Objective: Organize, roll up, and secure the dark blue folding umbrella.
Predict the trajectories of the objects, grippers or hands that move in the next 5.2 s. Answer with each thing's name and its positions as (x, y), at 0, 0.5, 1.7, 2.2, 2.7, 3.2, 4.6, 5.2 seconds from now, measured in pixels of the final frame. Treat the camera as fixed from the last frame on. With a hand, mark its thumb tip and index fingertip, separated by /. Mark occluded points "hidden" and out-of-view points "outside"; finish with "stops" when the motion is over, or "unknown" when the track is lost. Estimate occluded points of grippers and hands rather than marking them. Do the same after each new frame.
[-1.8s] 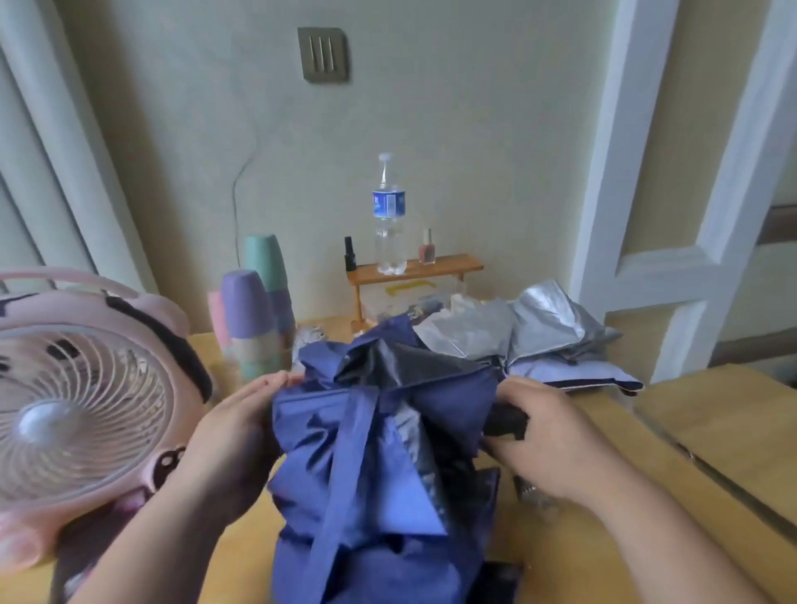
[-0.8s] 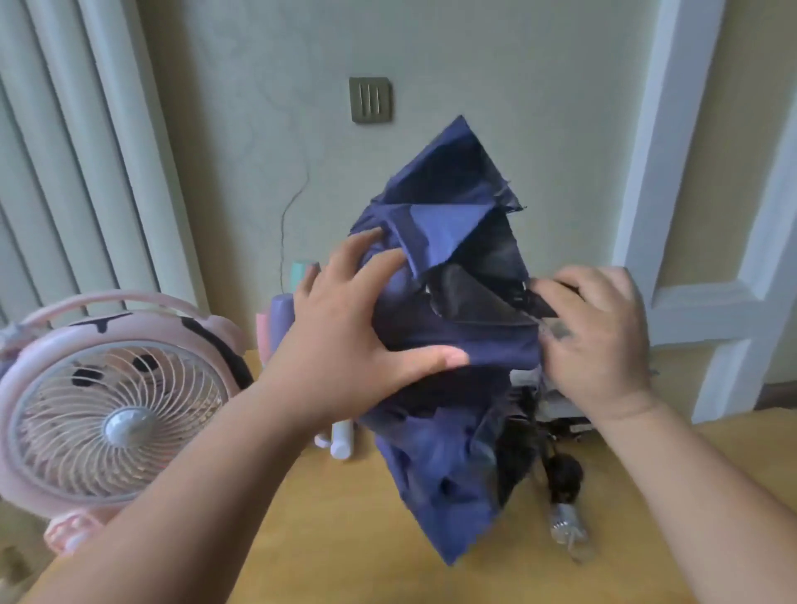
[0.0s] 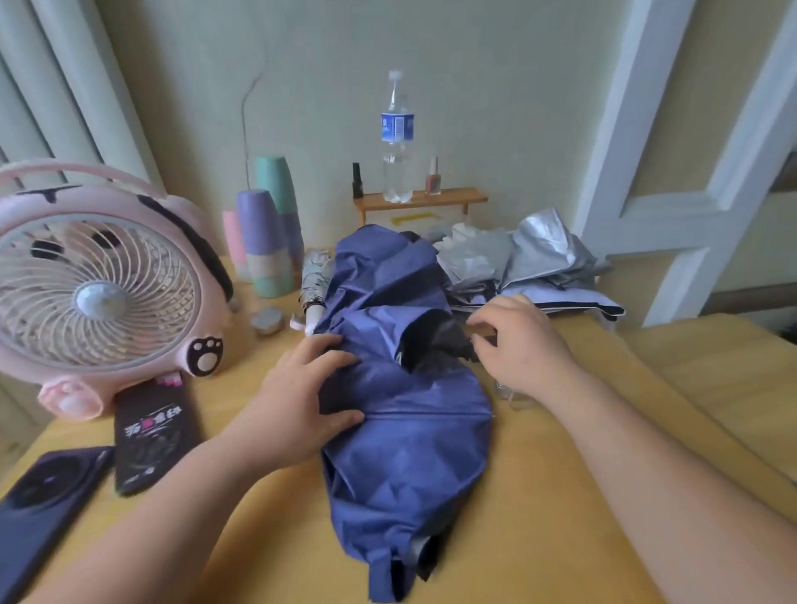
dark blue folding umbrella: (398, 380) (383, 372) (369, 352) (386, 344) (383, 346) (382, 340) stops
left hand: (366, 418)/(358, 362) (372, 383)/(332, 321) (326, 410)/(309, 463) (332, 378)/(330, 374) (319, 352)/(311, 349) (360, 398)/(317, 328) (372, 432)/(368, 332) (336, 378)/(337, 339)
right hand: (476, 332)/(469, 321) (455, 362)/(457, 338) (447, 382)/(461, 379) (440, 368)/(440, 349) (426, 403)/(422, 330) (455, 387)/(440, 295) (442, 416)/(416, 315) (455, 412)/(424, 307)

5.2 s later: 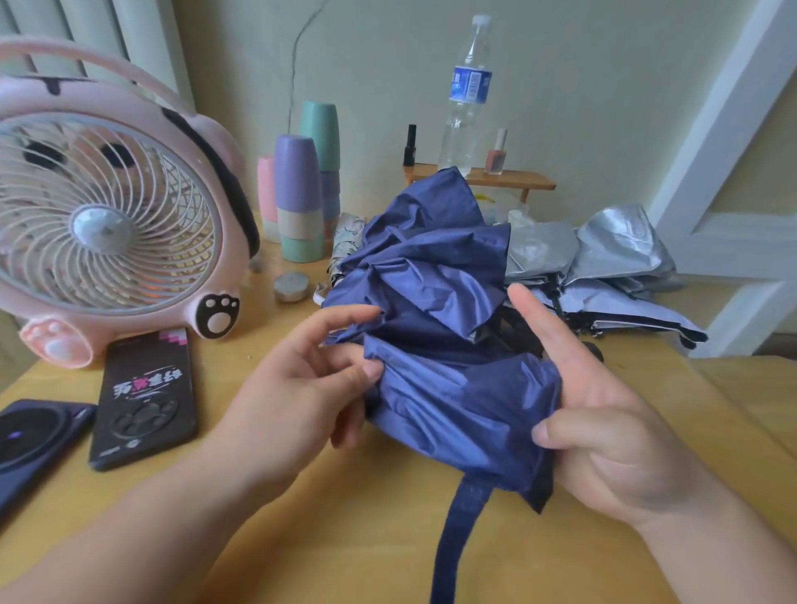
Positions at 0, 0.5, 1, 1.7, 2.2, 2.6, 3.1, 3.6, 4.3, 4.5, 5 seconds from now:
dark blue folding umbrella: (438, 330) (431, 319) (440, 318) (439, 323) (437, 331) (437, 324) (437, 317) (433, 379) (436, 337) (430, 344) (430, 391)
left hand: (374, 370)/(382, 322) (442, 479)/(415, 294) (387, 376)/(368, 354) (395, 396)/(398, 372) (412, 408)/(395, 413) (409, 403)/(393, 408) (407, 432)/(415, 406) (403, 585)/(413, 484) (427, 519)/(422, 412) (413, 504)/(415, 424) (423, 561)/(381, 541)
right hand: (532, 443)/(508, 297) (525, 391)/(551, 272) (516, 399)/(548, 270) (588, 368)/(569, 325) (560, 392)/(558, 401) (539, 398)/(527, 401) (513, 443)/(507, 311) (561, 603)/(519, 464) (497, 529)/(550, 356) (526, 543)/(568, 333) (534, 568)/(532, 530)

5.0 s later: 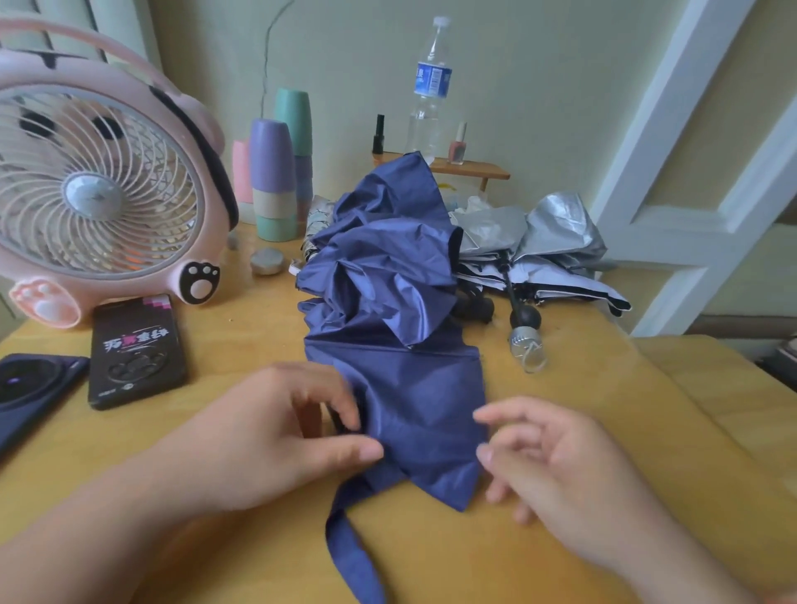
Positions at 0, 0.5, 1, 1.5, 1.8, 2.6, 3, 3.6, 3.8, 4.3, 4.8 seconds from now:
dark blue folding umbrella: (391, 324) (392, 328) (398, 313) (402, 327) (405, 327) (406, 341) (410, 337) (411, 332) (410, 331) (409, 337) (408, 328)
left hand: (383, 440)/(351, 435) (364, 344)/(340, 263) (381, 321)/(377, 269) (362, 308)/(354, 302) (360, 300)/(325, 274) (399, 368)/(399, 340) (380, 355)/(389, 355) (397, 356)/(386, 377) (401, 358)/(385, 379) (419, 376)/(418, 368) (416, 433)/(414, 275)
right hand: (471, 457)/(470, 429) (463, 356)/(469, 357) (475, 363)/(458, 339) (504, 341)/(483, 351) (485, 338)/(461, 336) (493, 363)/(468, 333) (492, 345)/(471, 339) (495, 342)/(472, 324) (491, 353)/(459, 329) (495, 452)/(483, 442) (433, 440)/(404, 303)

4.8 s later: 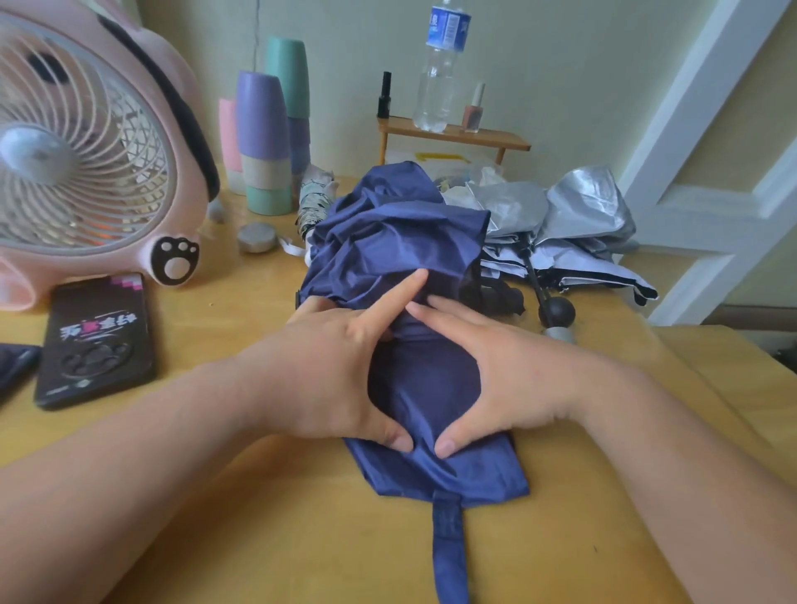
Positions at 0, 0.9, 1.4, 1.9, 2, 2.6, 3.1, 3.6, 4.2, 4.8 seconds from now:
left hand: (418, 450)/(421, 260) (380, 445)/(377, 413) (379, 456)/(347, 483) (330, 424)/(321, 397) (320, 414)/(310, 386) (350, 521)/(391, 445) (383, 488)/(379, 437) (402, 394)/(379, 388) (390, 513)/(418, 350) (354, 328)/(337, 302)
right hand: (438, 457)/(407, 294) (449, 494)/(406, 312) (462, 485)/(411, 311) (461, 487)/(412, 316) (461, 487)/(412, 316) (469, 486)/(407, 326) (468, 489)/(408, 326) (467, 490)/(409, 325) (520, 450)/(468, 386) (437, 291)/(442, 301)

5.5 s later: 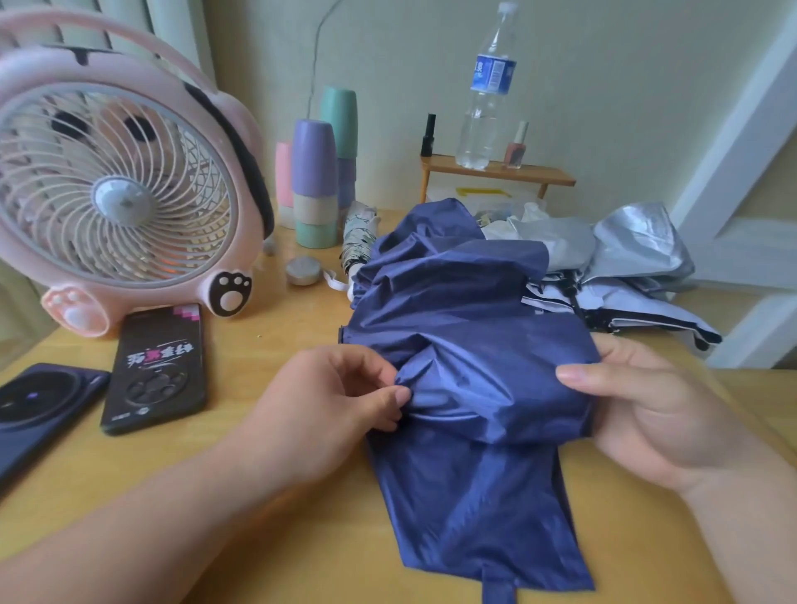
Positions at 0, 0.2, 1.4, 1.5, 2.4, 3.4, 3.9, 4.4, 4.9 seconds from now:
left hand: (408, 393)/(392, 392) (404, 392)/(378, 401) (436, 437)/(434, 366) (443, 435)/(434, 369) (377, 417)/(404, 421) (439, 408)/(437, 353) (465, 519)/(484, 375) (448, 525)/(476, 393) (431, 488)/(478, 410)
right hand: (569, 392)/(513, 355) (597, 395)/(536, 371) (540, 372)/(528, 326) (538, 371)/(522, 335) (543, 370)/(525, 367) (550, 376)/(541, 367) (563, 491)/(563, 401) (566, 512)/(582, 431) (589, 530)/(591, 458)

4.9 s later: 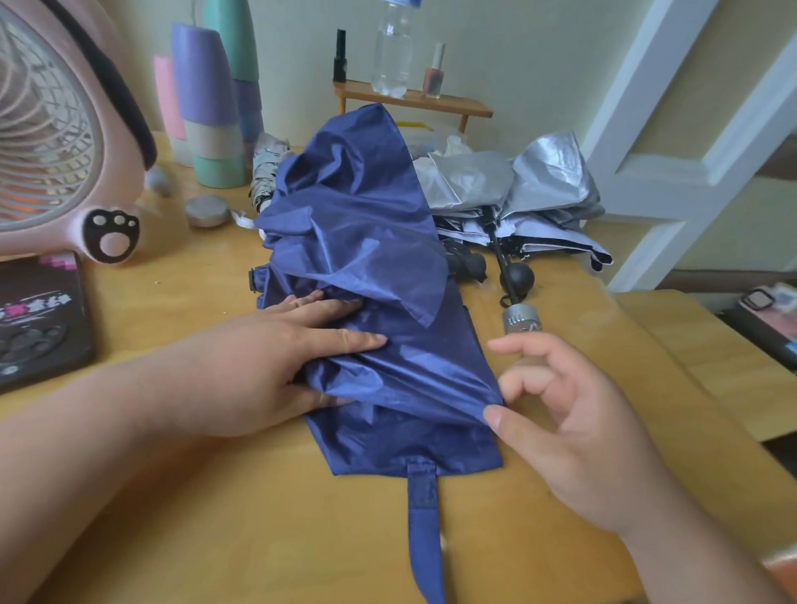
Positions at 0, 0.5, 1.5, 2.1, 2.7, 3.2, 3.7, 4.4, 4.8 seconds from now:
left hand: (348, 402)/(392, 326) (343, 366)/(377, 327) (359, 409)/(377, 338) (335, 400)/(345, 363) (347, 369)/(333, 368) (332, 368)/(302, 387) (342, 367)/(312, 360) (342, 405)/(347, 359) (332, 417)/(354, 362)
right hand: (490, 415)/(491, 354) (515, 332)/(508, 314) (476, 304)/(455, 310) (383, 298)/(409, 296) (367, 326)/(402, 199) (371, 311)/(399, 212) (368, 333)/(393, 215) (363, 359)/(377, 232) (364, 358)/(378, 232)

